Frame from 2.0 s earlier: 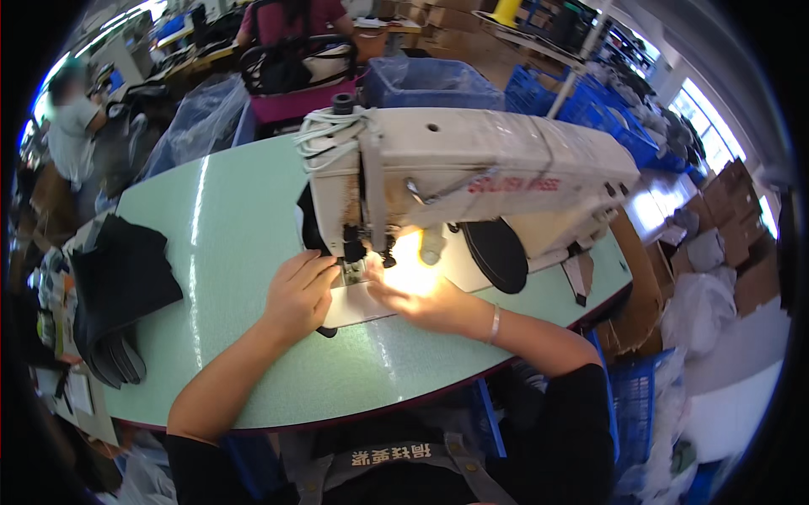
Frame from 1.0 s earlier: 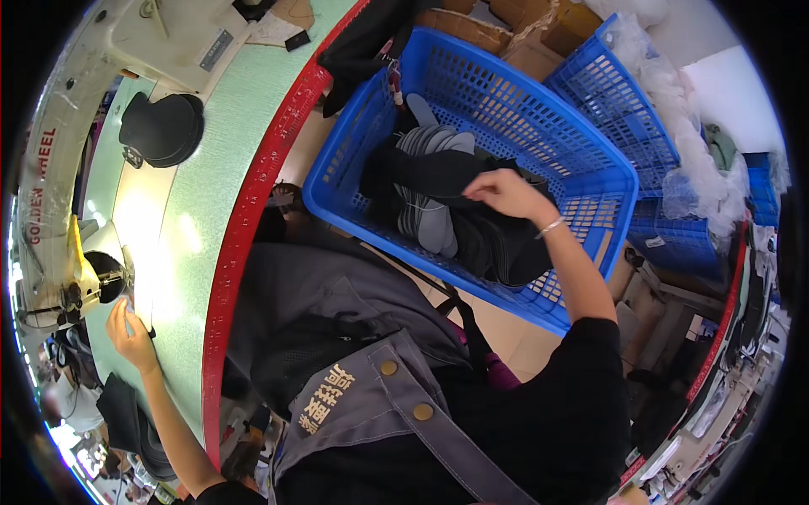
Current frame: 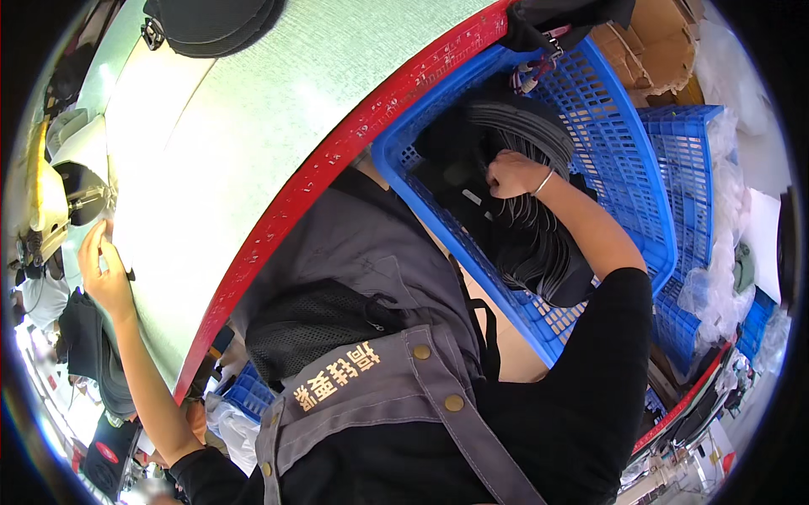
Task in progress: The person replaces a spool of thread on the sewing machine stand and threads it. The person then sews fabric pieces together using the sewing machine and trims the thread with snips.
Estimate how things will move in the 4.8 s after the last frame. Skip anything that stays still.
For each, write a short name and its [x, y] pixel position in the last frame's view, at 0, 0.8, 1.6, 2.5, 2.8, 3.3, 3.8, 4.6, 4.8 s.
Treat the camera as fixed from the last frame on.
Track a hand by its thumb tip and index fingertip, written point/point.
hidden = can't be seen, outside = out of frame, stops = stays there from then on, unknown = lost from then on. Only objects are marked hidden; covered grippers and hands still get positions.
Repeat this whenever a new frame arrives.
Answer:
black thread spool on yellow cone: hidden [491, 165] [517, 204] [168, 307] [153, 313] [131, 324] stops
clear plastic wrapper: hidden [490, 165] [514, 209] [161, 322] [131, 327] [91, 333] [243, 369] hidden hidden
stack of black and grey insoles: [516, 133] [545, 126] [486, 162] [486, 162] [486, 162] [486, 162] hidden hidden hidden
left hand: [101, 241]/[100, 224] [104, 241]/[102, 225] [146, 272]/[133, 266] [177, 317]/[121, 298] [212, 331]/[169, 310] [88, 334]/[72, 313] [221, 365]/[235, 346] [278, 333]/[285, 315] [229, 404]/[236, 385]
right hand: [494, 191]/[497, 186] [505, 172]/[507, 163] [533, 197]/[511, 135] [120, 451]/[66, 412] [162, 407]/[147, 379] [70, 369]/[42, 335] [208, 243]/[159, 226] [177, 295]/[110, 216] [163, 304]/[115, 256]

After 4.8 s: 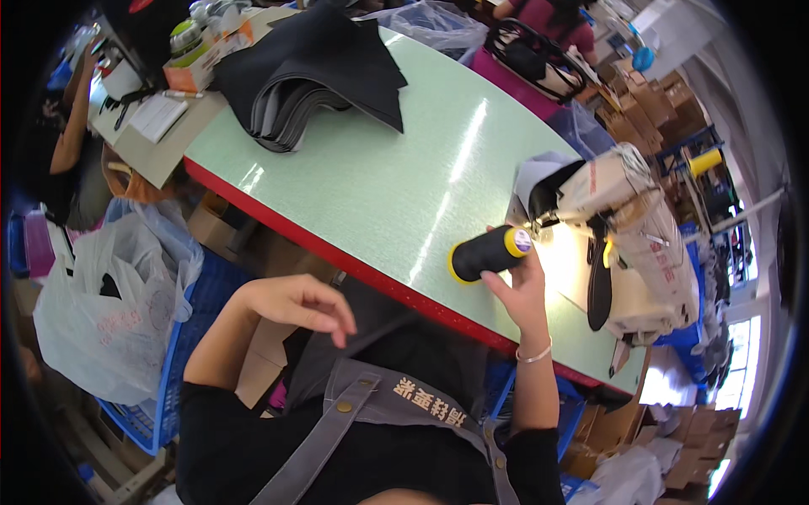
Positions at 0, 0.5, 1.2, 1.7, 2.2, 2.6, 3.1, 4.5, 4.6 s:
black thread spool on yellow cone: [488, 254] [528, 338] [538, 376] [535, 356] [533, 353] [535, 347] [534, 345] [725, 135] [722, 134]
left hand: [334, 328]/[350, 327] [496, 390]/[507, 305] [503, 395]/[514, 378] [498, 400]/[508, 316] [501, 397]/[509, 313] [499, 397]/[508, 308] [497, 394]/[507, 305] [715, 154]/[709, 109] [716, 150]/[712, 106]
right hand: [478, 277]/[505, 224] [522, 351]/[545, 296] [563, 360]/[556, 316] [518, 396]/[549, 372] [511, 390]/[533, 383] [511, 382]/[534, 377] [516, 381]/[533, 378] [748, 190]/[746, 179] [750, 181]/[747, 170]

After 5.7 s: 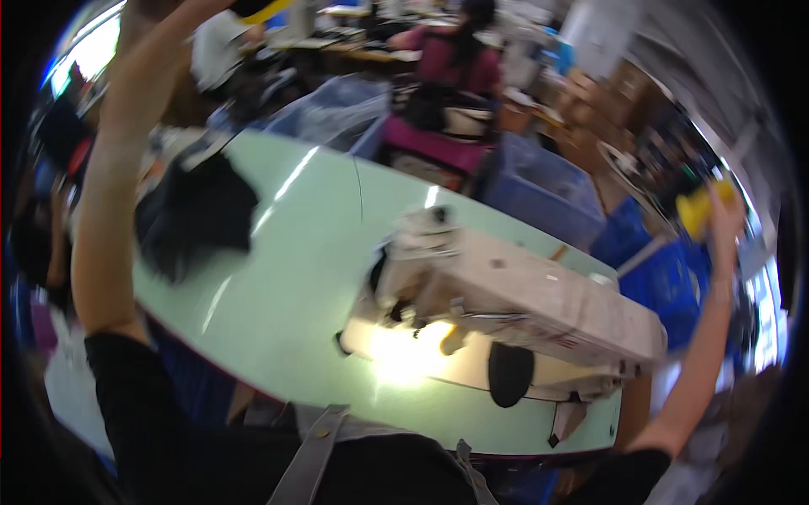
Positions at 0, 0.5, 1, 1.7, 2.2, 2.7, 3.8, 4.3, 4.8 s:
black thread spool on yellow cone: [257, 6] [63, 299] [109, 329] [158, 290] [540, 86] [640, 90] [641, 152] stops
empty yellow thread cone: [702, 206] [365, 411] hidden hidden hidden hidden hidden hidden hidden
left hand: outside [69, 317]/[37, 272] [114, 362]/[83, 317] [155, 350]/[123, 265] [512, 179]/[555, 60] [646, 119]/[629, 69] [652, 101]/[647, 107] [647, 97]/[640, 94] [637, 91]/[621, 106]
right hand: [711, 183]/[714, 186] [382, 426]/[404, 398] [222, 354]/[232, 353] [211, 406]/[201, 405] [669, 392]/[684, 376] [713, 90]/[710, 87] [656, 106]/[656, 105] [643, 118]/[642, 120] [653, 117]/[650, 115]

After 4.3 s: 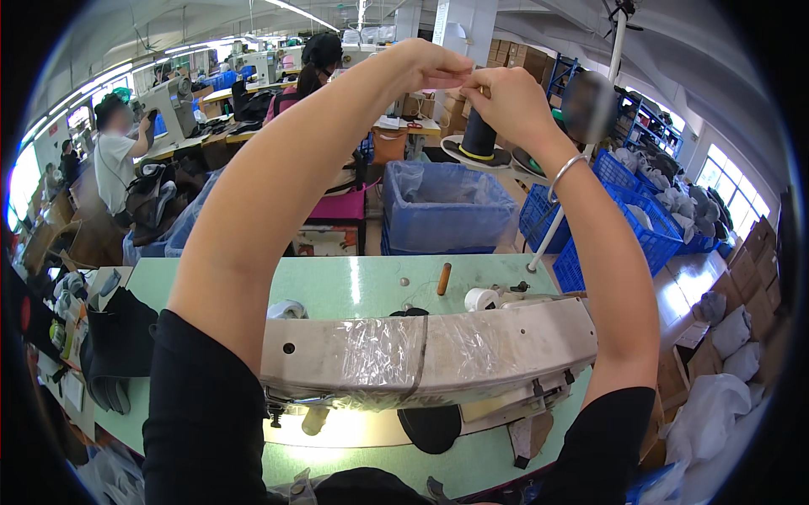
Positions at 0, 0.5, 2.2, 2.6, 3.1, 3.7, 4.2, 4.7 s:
left hand: [471, 62]/[466, 63] [453, 61]/[443, 88] [436, 54]/[440, 66] [475, 39]/[483, 50] [470, 38]/[480, 52] [438, 58]/[436, 74] [417, 67]/[418, 79] [406, 71]/[410, 79]
right hand: [465, 88]/[469, 90] [473, 80]/[474, 80] [542, 61]/[529, 54] [519, 47]/[490, 42] [511, 40]/[479, 34] [551, 50]/[529, 33] [590, 51]/[587, 32] [444, 66]/[444, 57]

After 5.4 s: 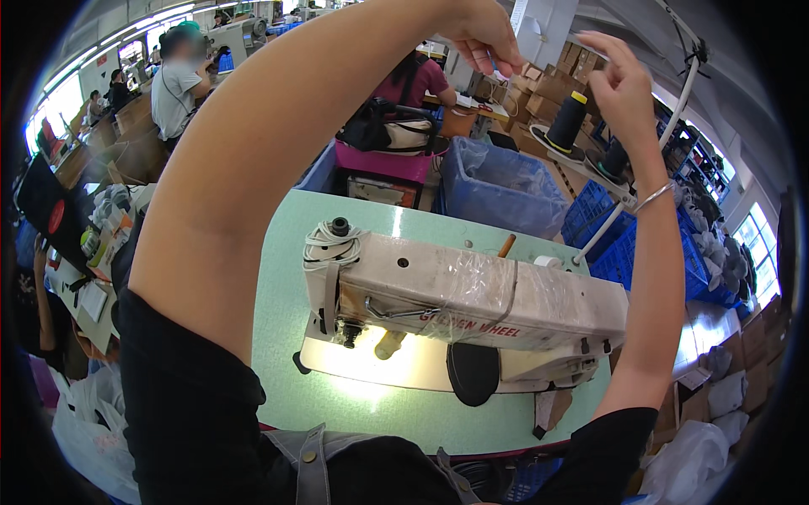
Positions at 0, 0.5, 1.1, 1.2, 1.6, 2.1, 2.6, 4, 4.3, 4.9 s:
left hand: [512, 70]/[506, 77] [503, 78]/[488, 83] [493, 98]/[474, 98] [496, 103]/[474, 106] [534, 64]/[525, 80] [551, 101]/[538, 122] [544, 147]/[529, 134] [525, 111]/[527, 100] [483, 122]/[505, 86] [185, 166]/[202, 123]
right hand: [592, 70]/[581, 41] [510, 84]/[508, 75] [533, 99]/[530, 95] [532, 107]/[531, 103] [531, 112]/[530, 106] [547, 118]/[551, 127] [553, 124]/[559, 127] [568, 124]/[568, 124] [568, 134]/[576, 118] unknown

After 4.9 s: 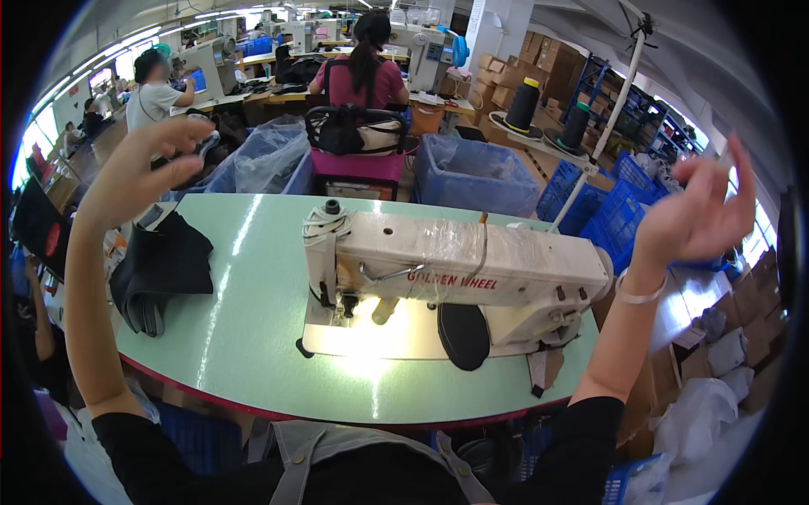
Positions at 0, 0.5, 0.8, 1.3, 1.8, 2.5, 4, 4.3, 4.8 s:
black fabric shoe upper piece: [164, 259] [164, 259] [157, 265] [95, 213] [242, 336] [266, 369] [273, 384] [273, 387] [280, 381]
black insole piece: [464, 333] [464, 333] [464, 333] [464, 333] [473, 335] [471, 328] [402, 339] stops
left hand: [195, 165]/[208, 130] [161, 258]/[162, 243] [180, 290]/[176, 272] [79, 220]/[76, 212] [286, 375]/[302, 358] [315, 367]/[326, 331] [335, 378]/[339, 332] [336, 378]/[343, 333] [339, 365]/[344, 321]
right hand: [697, 166]/[726, 157] [507, 390]/[499, 376] [485, 414]/[477, 404] [467, 358]/[470, 350] [458, 291]/[473, 271] [456, 275]/[466, 256] [382, 348]/[364, 328] [378, 348]/[360, 329] [378, 340]/[363, 321]

